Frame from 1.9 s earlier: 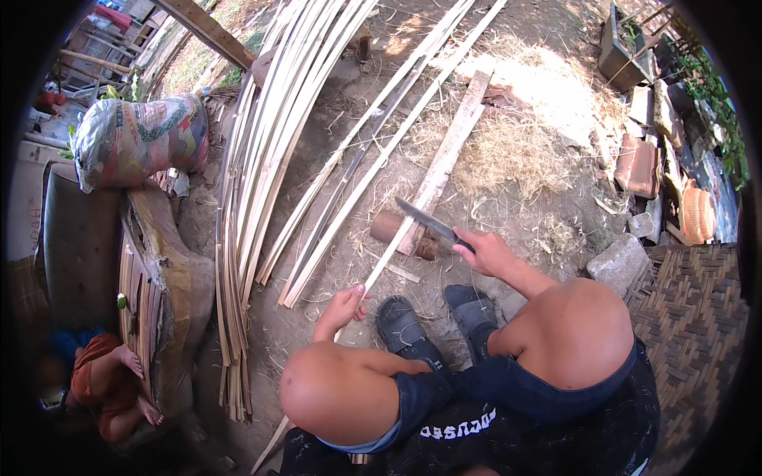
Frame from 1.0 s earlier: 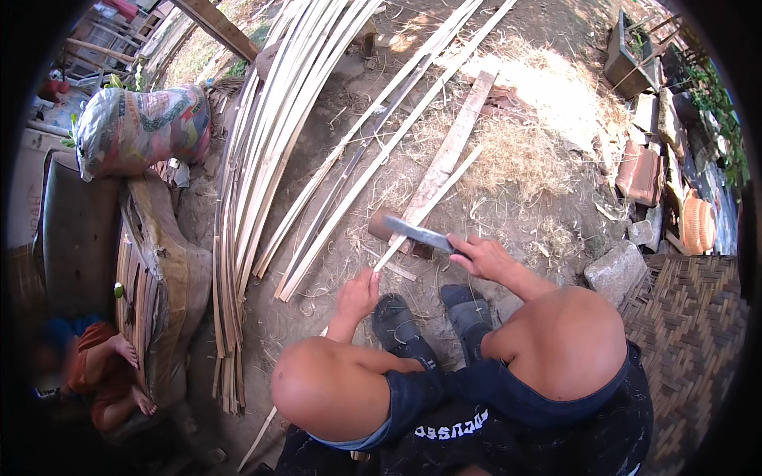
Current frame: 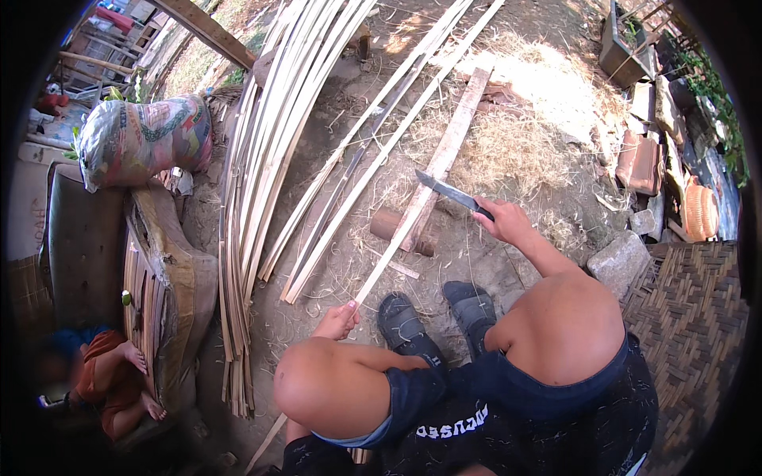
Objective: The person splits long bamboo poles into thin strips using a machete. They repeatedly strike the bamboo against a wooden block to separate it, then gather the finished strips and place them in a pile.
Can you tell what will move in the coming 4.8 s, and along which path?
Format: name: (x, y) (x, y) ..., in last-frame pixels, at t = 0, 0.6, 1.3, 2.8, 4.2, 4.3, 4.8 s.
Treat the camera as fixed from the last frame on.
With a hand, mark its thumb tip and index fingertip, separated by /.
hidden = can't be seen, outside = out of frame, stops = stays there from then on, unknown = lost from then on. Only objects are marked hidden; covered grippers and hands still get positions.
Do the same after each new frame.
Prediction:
machete: (454, 194) (485, 172) (477, 199) (441, 181) (390, 329) (420, 192) (411, 212)
pale bamboo strip: (358, 300) (350, 309) (285, 264) stops
pale bamboo strip: (387, 150) (387, 150) (387, 150) (468, 139) (458, 142) (461, 141) (453, 145)
left hand: (356, 298)/(358, 318) (344, 313)/(349, 331) (317, 255)/(309, 247) (465, 152)/(464, 151) (461, 147)/(460, 146) stops
right hand: (473, 217)/(474, 202) (497, 197)/(500, 187) (494, 224)/(495, 212) (463, 249)/(462, 251) (446, 300)/(448, 306) (451, 263)/(449, 270) (450, 285)/(450, 290)

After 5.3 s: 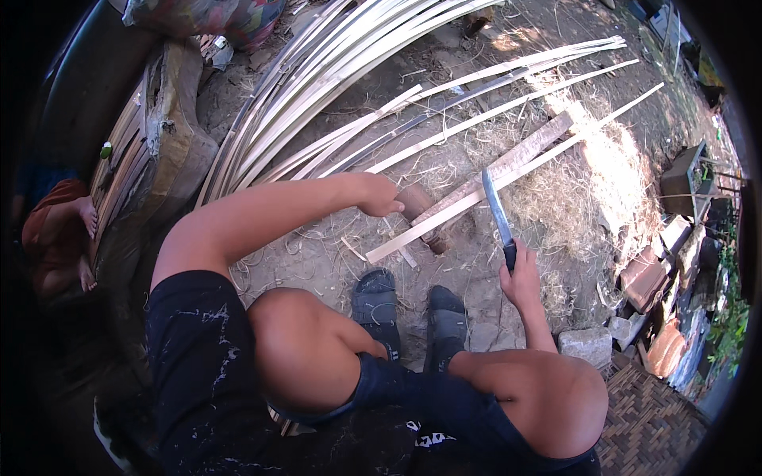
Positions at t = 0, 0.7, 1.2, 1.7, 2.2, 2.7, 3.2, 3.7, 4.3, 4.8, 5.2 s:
machete: (499, 217) (549, 211) (475, 217) (429, 244) (514, 204) (446, 230) (439, 237) (484, 218) (431, 243) (533, 204) (532, 202)
pale bamboo strip: (526, 169) (518, 175) (526, 177) (517, 179) (470, 203) (462, 211) (443, 220) (395, 240) (397, 238) (385, 245) (389, 236)
left hand: (402, 211)/(381, 208) (359, 259)/(357, 273) (379, 261)/(369, 261) (350, 273)/(343, 288) (307, 281)/(303, 298) (317, 280)/(313, 295) (362, 266)/(359, 260) (310, 281)/(311, 295) (347, 262)/(346, 277) (310, 283)/(308, 285) (363, 252)/(354, 256)
right hand: (500, 260)/(513, 238) (532, 235)/(536, 235) (497, 246)/(504, 235) (495, 247)/(502, 235) (503, 240)/(508, 231) (510, 234)/(517, 224) (478, 259)/(484, 243) (481, 257)/(488, 242) (472, 264)/(478, 247) (520, 232)/(528, 224) (521, 237)/(529, 227)

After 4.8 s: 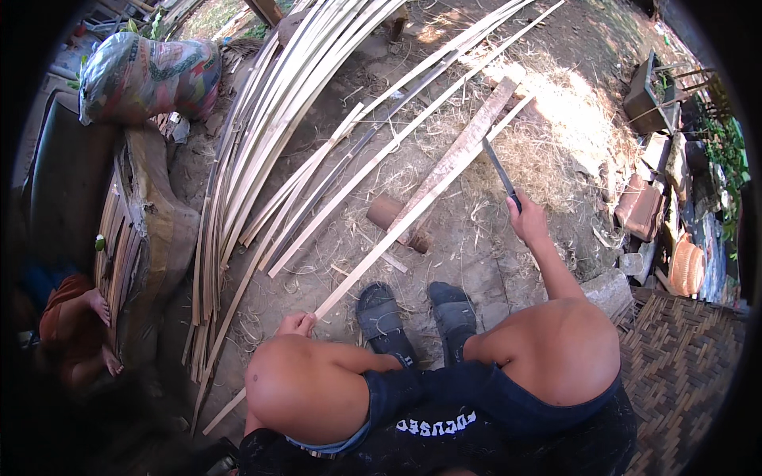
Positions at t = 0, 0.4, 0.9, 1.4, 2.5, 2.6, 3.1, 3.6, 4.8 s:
machete: (502, 175) (500, 174) (482, 170) (413, 239) (411, 245) (412, 248) (451, 209) (459, 200) (511, 187)
pale bamboo strip: (371, 257) (372, 248) (360, 262) (366, 259) (355, 274) (360, 267) (351, 278) (333, 289) (304, 208)
bamboo strip with dark side: (368, 136) (368, 136) (368, 136) (368, 136) (368, 136) (368, 136) (368, 136) (368, 136) (377, 61)
left hand: (317, 312)/(316, 315) (355, 270)/(349, 276) (350, 274)/(349, 288) (339, 290)/(334, 308) (354, 278)/(349, 282) (359, 273)/(354, 276) (350, 274)/(348, 298) (335, 280)/(335, 304) (288, 172)/(287, 175)
right hand: (498, 206)/(504, 196) (500, 211)/(505, 199) (486, 202)/(491, 195) (452, 253)/(454, 236) (448, 268)/(447, 250) (452, 261)/(453, 246) (462, 247)/(465, 230) (495, 214)/(499, 204) (500, 218)/(505, 209)

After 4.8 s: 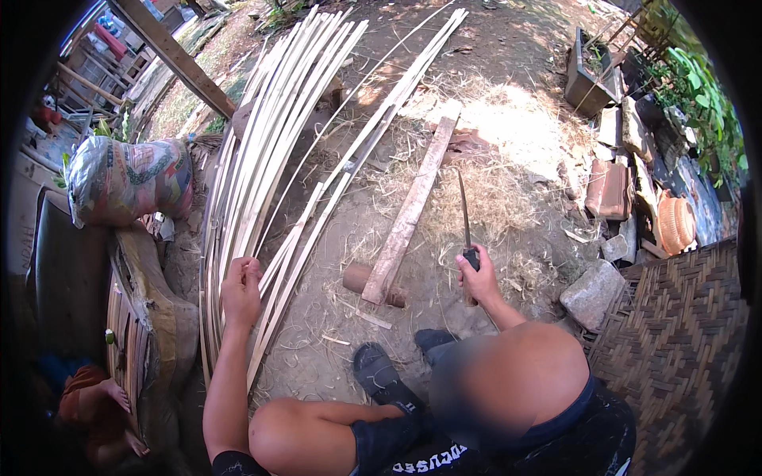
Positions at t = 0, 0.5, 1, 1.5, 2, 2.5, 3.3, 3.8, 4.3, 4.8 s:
machete: (466, 224) (421, 284) (403, 232) (369, 330) (451, 240) (414, 251) (374, 323) (435, 240) (388, 296) (436, 229)
bamboo strip with dark side: (312, 145) (422, 212) (433, 187) (431, 189) (426, 203) (419, 206) (412, 218) (394, 252) (390, 262) (367, 293)
left hand: (259, 263)/(259, 265) (403, 225)/(392, 232) (426, 199)/(423, 195) (436, 192)/(429, 193) (355, 287)/(340, 284) (355, 331)/(352, 333) (344, 337)/(350, 354) (312, 374)/(313, 386) (327, 353)/(331, 367) (319, 372)/(323, 383)
right hand: (461, 256)/(466, 246) (434, 303)/(428, 304) (428, 291)/(428, 290) (421, 340)/(418, 340) (469, 271)/(474, 246) (450, 262)/(454, 246) (416, 319)/(418, 302) (443, 274)/(446, 262) (444, 266)/(446, 252) (443, 262)/(447, 250)

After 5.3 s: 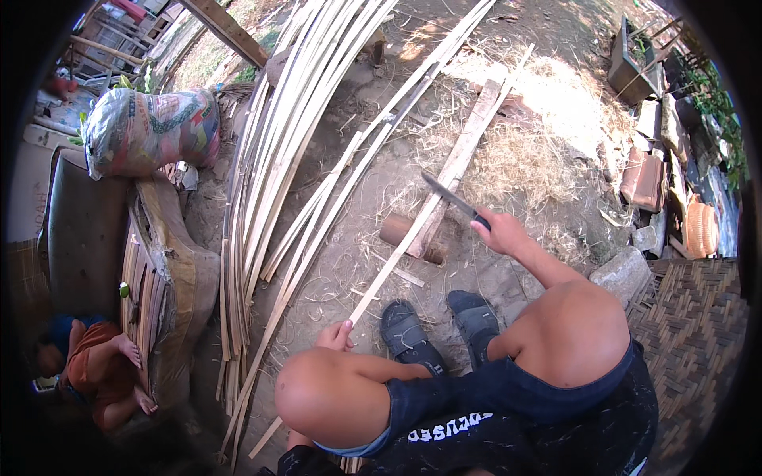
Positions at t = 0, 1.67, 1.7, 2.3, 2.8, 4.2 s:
machete: (456, 202) (459, 211) (460, 214) (439, 234) (487, 184) (446, 221)
bamboo strip with dark side: (391, 263) (382, 289) (378, 293) (384, 283) (360, 318) (376, 310)
left hand: (351, 321)/(351, 328) (340, 338)/(345, 348) (339, 340)/(344, 350) (370, 294)/(376, 308) (355, 316)/(358, 327) (389, 289)/(388, 296)
right hand: (474, 227)/(477, 218) (484, 229)/(487, 214) (483, 233)/(486, 218) (472, 247)/(474, 231) (495, 211)/(499, 202) (464, 254)/(468, 242)

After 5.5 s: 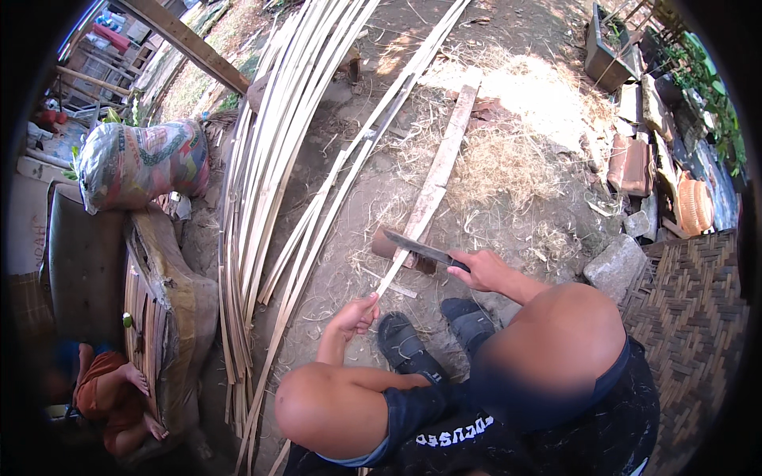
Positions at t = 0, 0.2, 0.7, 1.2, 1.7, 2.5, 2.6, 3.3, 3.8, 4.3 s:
machete: (426, 251) (454, 211) (477, 209) (488, 225) (493, 256) hidden hidden hidden hidden hidden
pale bamboo strip: (285, 292) (285, 292) (285, 292) (283, 323) (278, 347) (305, 430) (301, 423) (305, 400) (296, 375) (301, 376)
pale bamboo strip: (308, 264) (308, 264) (308, 264) (300, 299) (291, 333) (319, 407) (321, 400) (321, 377) (306, 348) (322, 344)
bamboo strip with dark side: (361, 320) (356, 324) (293, 292) (289, 310) (284, 332) (309, 405) (303, 397) (309, 373) (303, 351) (309, 341)
left hand: (373, 295)/(373, 317) (373, 294)/(373, 316) (309, 266)/(313, 284) (301, 305)/(285, 300) (306, 310)/(290, 311) (288, 453)/(289, 428) (287, 443)/(281, 422) (280, 408)/(275, 385) (286, 354)/(294, 336) (289, 382)/(314, 344)
right hand: (463, 250)/(466, 237) (474, 236)/(475, 224) (491, 228)/(494, 218) (503, 242)/(506, 231) (483, 195)/(486, 167) (468, 175)/(479, 169) (481, 148)/(492, 144) (544, 130)/(548, 125) (379, 302)/(330, 280) (370, 270)/(387, 255)

